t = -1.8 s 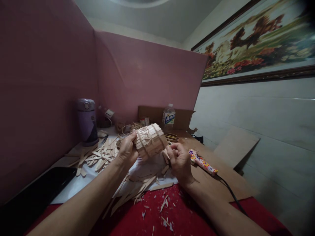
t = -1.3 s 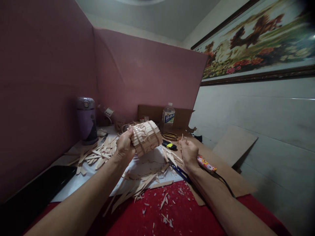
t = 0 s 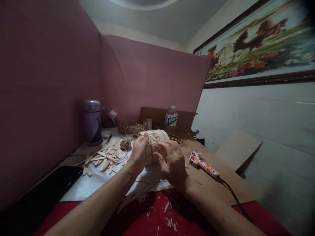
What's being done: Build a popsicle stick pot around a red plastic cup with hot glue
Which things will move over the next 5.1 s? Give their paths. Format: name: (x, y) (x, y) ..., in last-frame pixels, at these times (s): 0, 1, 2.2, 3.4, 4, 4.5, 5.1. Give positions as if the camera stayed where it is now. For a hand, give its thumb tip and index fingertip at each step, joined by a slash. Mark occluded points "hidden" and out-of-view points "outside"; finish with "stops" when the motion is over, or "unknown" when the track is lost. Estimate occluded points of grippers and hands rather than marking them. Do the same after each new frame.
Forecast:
popsicle stick pot with red cup inside: (155, 144) (157, 145) (146, 140) (148, 142) (145, 138) (141, 135) (147, 142)
left hand: (151, 131)/(154, 136) (149, 131)/(152, 133) (133, 130)/(140, 127) (134, 131)/(141, 128) (130, 128)/(137, 127) (125, 126)/(133, 124) (136, 131)/(142, 130)
right hand: (158, 152)/(158, 145) (217, 125)/(218, 129) (162, 144)/(160, 148) (170, 135)/(169, 138) (165, 142)/(167, 139) (192, 129)/(185, 135) (167, 142)/(164, 140)

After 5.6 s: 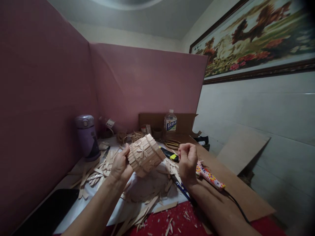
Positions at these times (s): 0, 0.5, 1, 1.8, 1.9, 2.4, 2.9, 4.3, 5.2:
popsicle stick pot with red cup inside: (145, 155) (139, 152) (141, 149) (145, 149) (146, 148) (152, 157) (151, 153) (154, 154) (152, 157)
left hand: (130, 145)/(138, 140) (124, 142)/(131, 137) (124, 140)/(133, 135) (137, 142)/(141, 141) (138, 143)/(143, 143) (146, 151)/(149, 155) (146, 153)/(148, 156) (150, 150)/(150, 151) (148, 154)/(150, 152)
right hand: (183, 145)/(182, 149) (221, 136)/(217, 143) (156, 164)/(158, 152) (168, 147)/(159, 152) (167, 148)/(158, 152) (169, 146)/(155, 151) (162, 154)/(157, 153) (158, 159)/(168, 142) (157, 161)/(162, 146)

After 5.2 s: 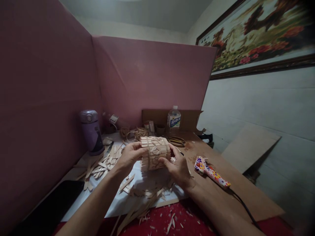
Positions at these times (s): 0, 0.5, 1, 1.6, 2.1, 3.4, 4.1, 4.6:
left hand: (151, 149)/(153, 147) (151, 153)/(153, 148) (153, 153)/(155, 148) (153, 150)/(154, 146) (153, 151)/(155, 147) (151, 153)/(156, 144) stops

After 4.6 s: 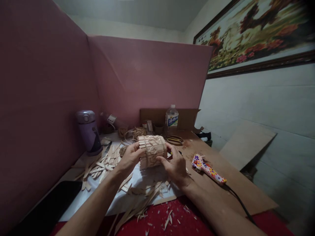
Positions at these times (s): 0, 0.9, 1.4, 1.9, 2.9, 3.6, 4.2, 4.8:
left hand: (150, 151)/(154, 142) (151, 151)/(155, 141) (154, 147)/(155, 149) (150, 147)/(152, 151) (157, 149)/(156, 157) (149, 146)/(149, 153) (151, 146)/(152, 155) (156, 150)/(156, 160)
right hand: (159, 156)/(164, 144) (163, 151)/(165, 143) (155, 157)/(153, 156) (156, 156)/(154, 157) (160, 155)/(157, 159) (161, 161)/(156, 162) (157, 160)/(151, 158) (159, 157)/(155, 159)

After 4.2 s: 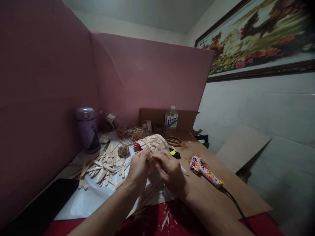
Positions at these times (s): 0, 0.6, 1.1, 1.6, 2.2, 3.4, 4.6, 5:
left hand: (151, 146)/(152, 155) (156, 150)/(156, 160) (156, 150)/(157, 157) (145, 145)/(149, 145) (153, 149)/(152, 158) (153, 149)/(151, 162) (152, 147)/(151, 156) (144, 143)/(147, 144)
right hand: (156, 160)/(151, 158) (158, 157)/(155, 160) (157, 162)/(153, 165) (160, 160)/(159, 163) (157, 159)/(154, 161) (156, 159)/(154, 162) (155, 166)/(153, 170) (155, 167)/(156, 172)

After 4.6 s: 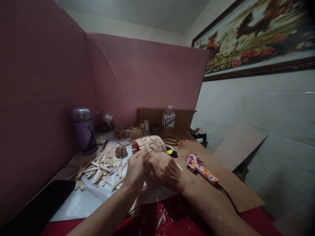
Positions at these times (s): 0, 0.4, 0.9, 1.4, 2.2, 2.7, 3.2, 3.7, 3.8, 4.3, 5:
left hand: (147, 147)/(147, 156) (140, 143)/(143, 144) (147, 146)/(147, 145) (144, 152)/(147, 141) (146, 147)/(149, 141) (146, 151)/(148, 148) (145, 151)/(147, 147) (139, 153)/(145, 140) (139, 153)/(145, 143) (141, 148)/(142, 150) (147, 149)/(150, 145)
right hand: (151, 165)/(150, 170) (151, 167)/(152, 171) (153, 159)/(150, 161) (157, 159)/(153, 158) (159, 157)/(155, 155) (164, 148)/(162, 148) (168, 144)/(162, 148) (162, 147)/(160, 147) (162, 148)/(160, 146) (160, 149)/(158, 147) (154, 158)/(157, 153)

